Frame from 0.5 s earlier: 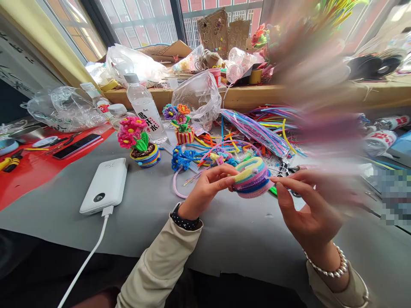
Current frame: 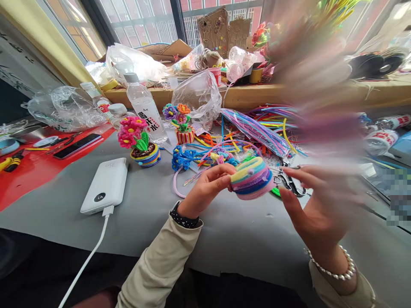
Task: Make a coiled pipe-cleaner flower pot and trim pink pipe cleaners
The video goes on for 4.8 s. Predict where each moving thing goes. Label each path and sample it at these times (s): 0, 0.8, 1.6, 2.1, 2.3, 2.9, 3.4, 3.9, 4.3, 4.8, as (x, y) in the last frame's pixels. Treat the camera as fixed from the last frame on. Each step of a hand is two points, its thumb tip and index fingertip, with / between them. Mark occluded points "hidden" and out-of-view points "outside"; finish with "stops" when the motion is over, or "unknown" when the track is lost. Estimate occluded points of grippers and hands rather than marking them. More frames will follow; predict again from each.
striped coiled pipe-cleaner pot: (252, 179) (263, 191) (252, 196) (252, 192) (251, 192) (251, 193) (251, 193) (252, 204) stops
left hand: (231, 178)/(235, 181) (237, 179)/(246, 167) (194, 178)/(196, 172) (200, 189)/(204, 192) (198, 184)/(200, 185) (205, 182)/(209, 178) (214, 180)/(218, 181) (209, 175)/(215, 173) (213, 170)/(213, 179) (245, 187)/(241, 202)
right hand: (278, 190)/(285, 173) (263, 199)/(262, 179) (257, 204)/(256, 189) (254, 199)/(255, 186) (253, 200)/(255, 186) (255, 201)/(255, 185) (255, 201)/(253, 186) (252, 221)/(249, 193) (255, 210)/(254, 188) (247, 195)/(244, 191)

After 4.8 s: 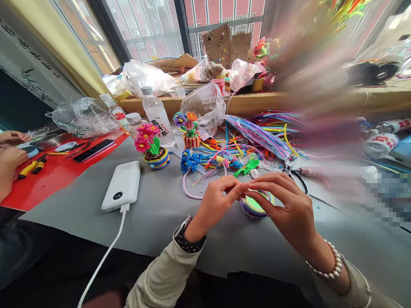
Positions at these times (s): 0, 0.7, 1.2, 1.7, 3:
striped coiled pipe-cleaner pot: (256, 204) (259, 198) (248, 192) stops
left hand: (249, 185)/(246, 199) (274, 213)/(261, 209) (248, 191)/(245, 194) (247, 187)/(246, 189) (239, 187)/(238, 189)
right hand: (251, 193)/(248, 189) (284, 173)/(283, 173) (285, 180)/(284, 180) (267, 194)/(264, 192) (271, 195)/(269, 191)

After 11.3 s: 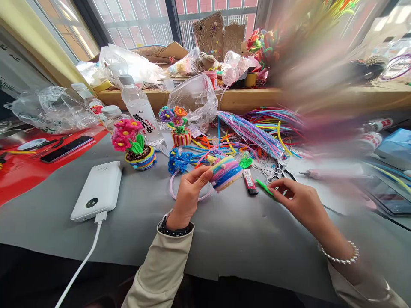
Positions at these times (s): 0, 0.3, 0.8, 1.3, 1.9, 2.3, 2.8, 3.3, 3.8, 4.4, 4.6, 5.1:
striped coiled pipe-cleaner pot: (226, 173) (233, 183) (236, 186) (238, 191) (238, 195) (238, 195) (239, 195) (239, 195) (239, 195) (237, 192) stops
left hand: (211, 172)/(216, 170) (217, 182)/(224, 183) (222, 187)/(228, 185) (223, 191)/(228, 191) (224, 194)/(231, 194) (225, 193)/(231, 195) (223, 194)/(230, 194) (225, 194)/(231, 196) (224, 194)/(231, 195) (222, 192)/(229, 191) stops
right hand: (270, 191)/(270, 190) (279, 183)/(276, 181) (269, 191)/(268, 186) (264, 200)/(260, 198) (263, 203)/(258, 202) (263, 204)/(255, 203) (264, 203)/(261, 198) (264, 204)/(261, 204) (265, 202)/(260, 202) (271, 208)/(260, 206) stops

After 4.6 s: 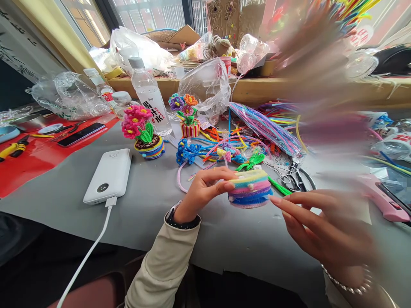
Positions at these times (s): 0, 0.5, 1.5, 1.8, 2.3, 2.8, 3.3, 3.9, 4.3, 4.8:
striped coiled pipe-cleaner pot: (249, 188) (249, 189) (251, 185) (255, 187) (288, 173) (281, 170) (273, 165) (277, 169) (276, 166) (268, 166)
left hand: (233, 187)/(239, 187) (233, 186)/(241, 185) (243, 185)/(246, 182) (254, 186)/(256, 186) (246, 166)/(253, 140) (268, 183)/(285, 171) (282, 187)/(260, 154) (274, 182)/(271, 164) (267, 177)/(269, 162) (276, 184)/(244, 151)
right hand: (285, 210)/(275, 203) (286, 208)/(275, 203) (265, 203)/(268, 173) (266, 196)/(266, 175) (292, 186)/(319, 163) (285, 185)/(305, 162) (272, 178)/(285, 159) (278, 180)/(293, 157) (279, 179)/(295, 159) (274, 181)/(287, 164)

